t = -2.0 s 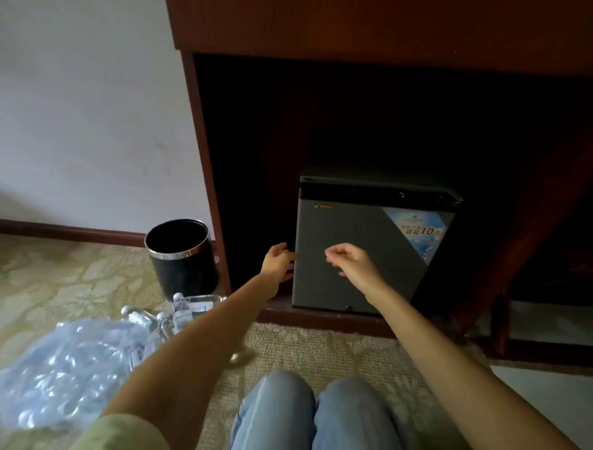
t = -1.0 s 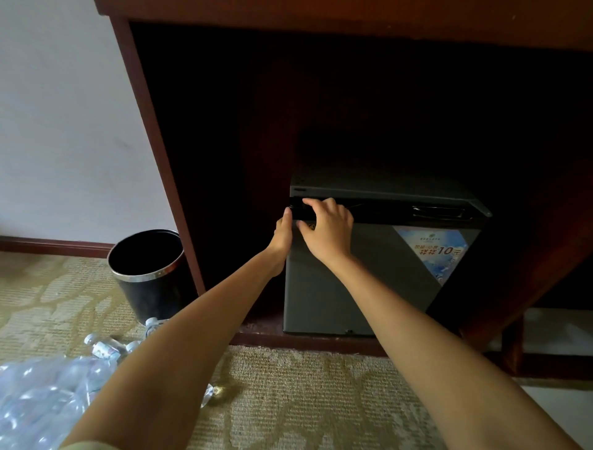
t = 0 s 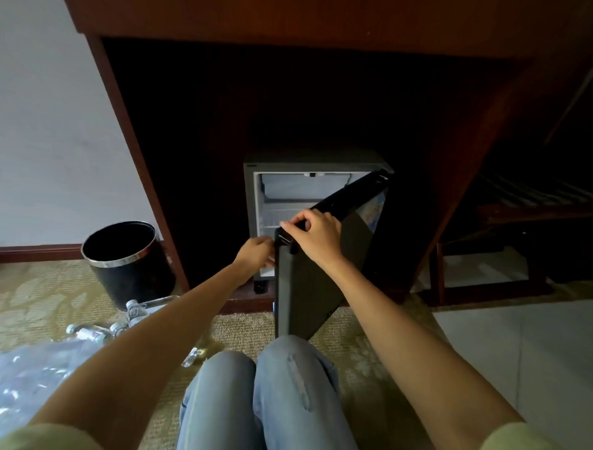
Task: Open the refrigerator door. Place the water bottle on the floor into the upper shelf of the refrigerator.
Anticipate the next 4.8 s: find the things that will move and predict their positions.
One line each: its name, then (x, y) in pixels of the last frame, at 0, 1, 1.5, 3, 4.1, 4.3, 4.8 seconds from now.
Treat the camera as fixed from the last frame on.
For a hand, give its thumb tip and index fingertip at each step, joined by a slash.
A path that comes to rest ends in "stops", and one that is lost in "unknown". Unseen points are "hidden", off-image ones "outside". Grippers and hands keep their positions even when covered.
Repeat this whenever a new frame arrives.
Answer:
mini refrigerator door: (329, 255) (390, 286) (404, 276) (409, 274) stops
left hand: (268, 243)/(279, 251) (447, 280)/(436, 262) (487, 268)/(472, 247) (440, 275)/(425, 255) (153, 310)/(164, 303) (75, 353)/(90, 346) (64, 393)/(74, 384)
right hand: (282, 221)/(291, 227) (461, 262)/(452, 257) (515, 246)/(513, 235) (465, 273)/(471, 255) (238, 283)/(232, 284) (181, 301)/(177, 302) (141, 347)/(137, 349)

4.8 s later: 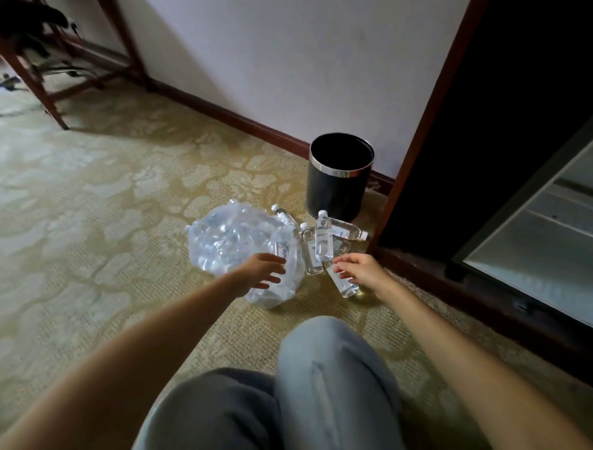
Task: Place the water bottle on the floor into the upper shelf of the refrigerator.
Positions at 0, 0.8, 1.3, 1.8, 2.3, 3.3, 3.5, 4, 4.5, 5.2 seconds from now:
clear water bottle with white cap: (341, 280) (341, 280) (339, 275) (337, 270) (366, 295) (410, 275) (473, 285) outside (588, 282) outside
left hand: (278, 268)/(283, 264) (333, 273)/(334, 274) (339, 268)/(335, 276) (342, 268)/(337, 280) (360, 275)/(365, 294) (408, 263)/(404, 271) (471, 267)/(460, 277) outside outside/(586, 272) (584, 197)/(574, 182)
right hand: (340, 268)/(334, 267) (342, 275)/(350, 267) (336, 278)/(341, 269) (328, 280)/(346, 266) (364, 289)/(358, 298) (408, 267)/(390, 272) (464, 276)/(441, 280) outside (563, 278)/(568, 273) (572, 197)/outside

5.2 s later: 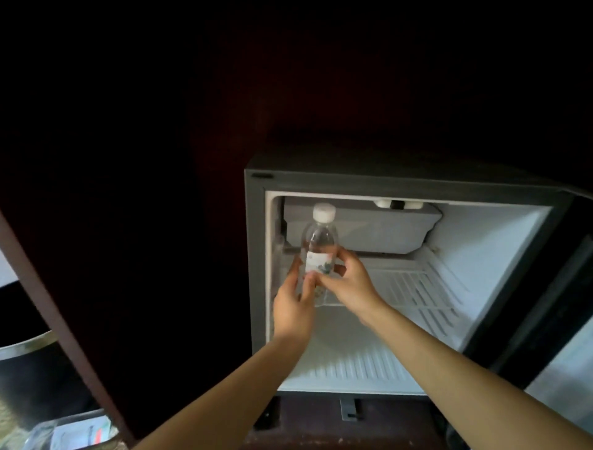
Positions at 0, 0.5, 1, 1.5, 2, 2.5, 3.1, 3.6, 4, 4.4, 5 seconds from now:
clear water bottle with white cap: (320, 255) (304, 242) stops
left hand: (313, 272)/(302, 256) (311, 307)/(283, 267) (320, 293)/(287, 259) (312, 295)/(291, 270) (267, 353)/(281, 318) outside outside outside outside outside outside
right hand: (308, 274)/(318, 251) (296, 277)/(307, 255) (295, 269)/(305, 247) (294, 277)/(303, 260) (302, 280)/(313, 268) (221, 443)/(218, 418) outside outside outside outside outside

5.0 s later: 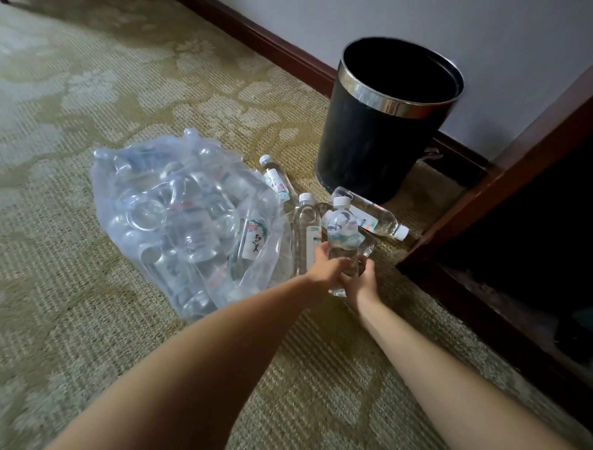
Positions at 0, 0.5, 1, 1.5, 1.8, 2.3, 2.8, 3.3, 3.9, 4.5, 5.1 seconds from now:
clear water bottle with white cap: (343, 245) (362, 282) (362, 294) (390, 274) (407, 281) (477, 325) outside outside outside outside outside
left hand: (348, 266)/(337, 248) (357, 265)/(351, 276) (357, 273)/(367, 296) (400, 271)/(383, 263) (424, 284)/(417, 266) (482, 319)/(474, 300) outside outside unknown
right hand: (333, 274)/(355, 257) (346, 293)/(368, 286) (365, 292)/(350, 302) (404, 272)/(375, 271) (430, 270)/(392, 266) (497, 313)/(444, 308) outside/(592, 345) outside unknown

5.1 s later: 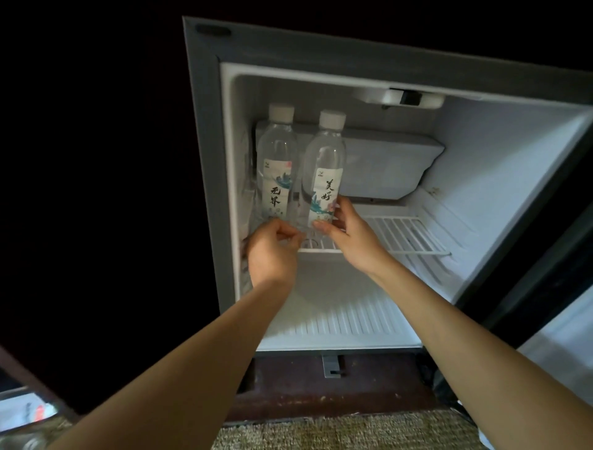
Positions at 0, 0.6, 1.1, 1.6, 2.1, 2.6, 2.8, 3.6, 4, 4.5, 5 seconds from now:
left hand: (299, 234)/(295, 231) (301, 236)/(288, 228) (302, 238)/(291, 226) (290, 263)/(294, 244) (47, 376)/(88, 350) outside outside outside outside outside outside
right hand: (311, 222)/(321, 196) (306, 222)/(312, 197) (303, 222)/(310, 202) (311, 243)/(328, 220) (208, 325)/(210, 303) (89, 411)/(59, 423) outside outside outside outside outside

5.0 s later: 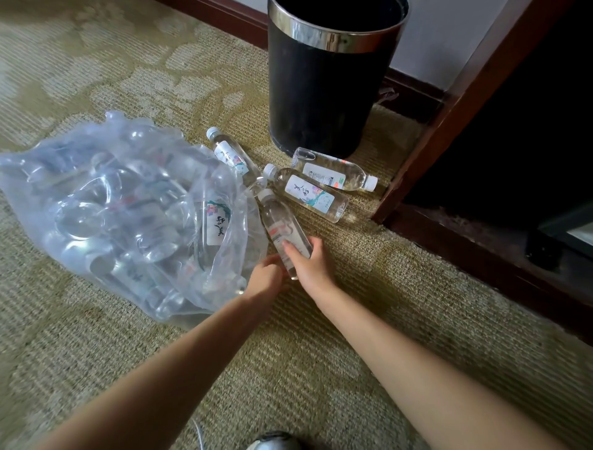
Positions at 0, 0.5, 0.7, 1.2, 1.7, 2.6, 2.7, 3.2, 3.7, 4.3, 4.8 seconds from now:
clear water bottle with white cap: (284, 234) (298, 240) (304, 246) (309, 258) (309, 262) (426, 222) (494, 195) hidden hidden hidden hidden
left hand: (280, 279)/(288, 256) (282, 284)/(289, 256) (299, 278)/(302, 261) (311, 262)/(314, 275) (313, 269)/(311, 281) (442, 278)/(438, 266) (534, 288)/(508, 260) unknown
right hand: (282, 240)/(302, 238) (287, 254)/(311, 253) (308, 253)/(310, 257) (322, 262)/(297, 281) (311, 262)/(308, 274) (438, 268)/(402, 241) (526, 276)/(440, 226) unknown

